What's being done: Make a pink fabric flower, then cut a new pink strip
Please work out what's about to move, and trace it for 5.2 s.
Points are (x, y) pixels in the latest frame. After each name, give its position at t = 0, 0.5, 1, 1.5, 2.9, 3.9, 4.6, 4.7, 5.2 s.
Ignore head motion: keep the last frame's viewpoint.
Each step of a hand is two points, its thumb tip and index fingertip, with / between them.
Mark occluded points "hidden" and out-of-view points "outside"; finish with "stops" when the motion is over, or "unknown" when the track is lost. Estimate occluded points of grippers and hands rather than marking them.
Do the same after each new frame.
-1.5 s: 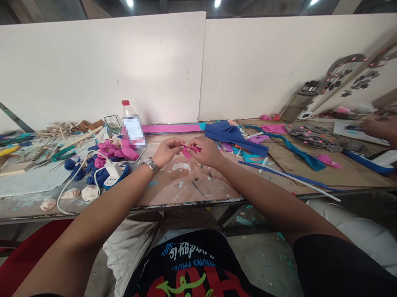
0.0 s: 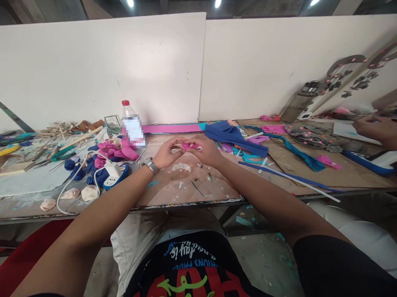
pink fabric strip rolled into a flower: (187, 146) (185, 144) (184, 147) (186, 149) (189, 154) (192, 164) (195, 165) stops
right hand: (186, 149)/(185, 145) (186, 148)/(190, 146) (186, 147)/(188, 148) stops

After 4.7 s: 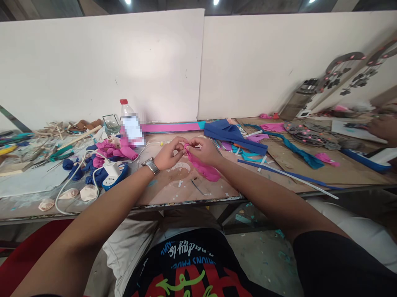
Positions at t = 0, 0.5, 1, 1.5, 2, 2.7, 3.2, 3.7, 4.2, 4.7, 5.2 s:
pink fabric strip rolled into a flower: (195, 164) (196, 165) (194, 164) (194, 163) (196, 162) (184, 144) (185, 147) stops
left hand: (186, 152)/(188, 143) (187, 154)/(188, 143) (184, 153)/(186, 144) (184, 153)/(187, 144) (187, 153)/(188, 144) (185, 147)/(184, 142) (188, 150)/(185, 146) (184, 145)/(184, 142) stops

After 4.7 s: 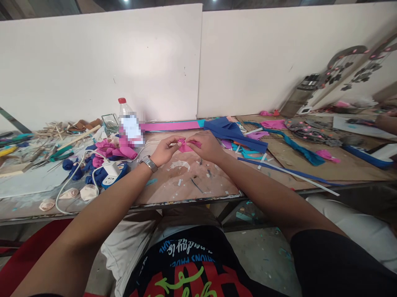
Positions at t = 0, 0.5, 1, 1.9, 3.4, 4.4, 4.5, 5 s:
left hand: (183, 143)/(186, 140) (185, 144)/(189, 141) (183, 145)/(185, 131) (183, 142)/(185, 134) (187, 151)/(188, 130) (183, 143)/(183, 136) stops

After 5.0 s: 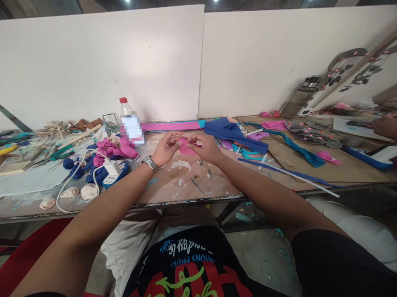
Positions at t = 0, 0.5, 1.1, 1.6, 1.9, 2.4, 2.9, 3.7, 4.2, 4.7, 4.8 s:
left hand: (184, 143)/(183, 135) (185, 145)/(186, 135) (186, 150)/(191, 131) (186, 146)/(182, 130) (187, 146)/(186, 133) (184, 141)/(184, 141) (186, 144)/(185, 142) (185, 143)/(182, 136) (187, 147)/(184, 129) stops

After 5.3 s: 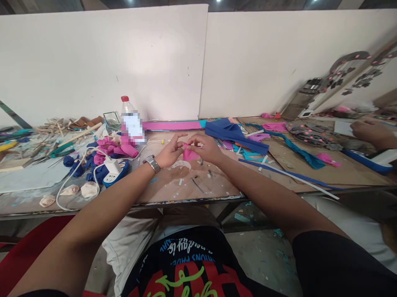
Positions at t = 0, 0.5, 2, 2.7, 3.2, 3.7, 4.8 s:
left hand: (189, 148)/(189, 136) (187, 144)/(188, 138) (183, 150)/(185, 145) (192, 152)/(194, 145) (190, 149)/(189, 144) stops
right hand: (186, 146)/(187, 145) (188, 142)/(187, 141) (191, 139)/(192, 139) (186, 149)/(194, 148) (194, 139)/(193, 142) (188, 145)/(192, 147) (187, 144)/(193, 147)

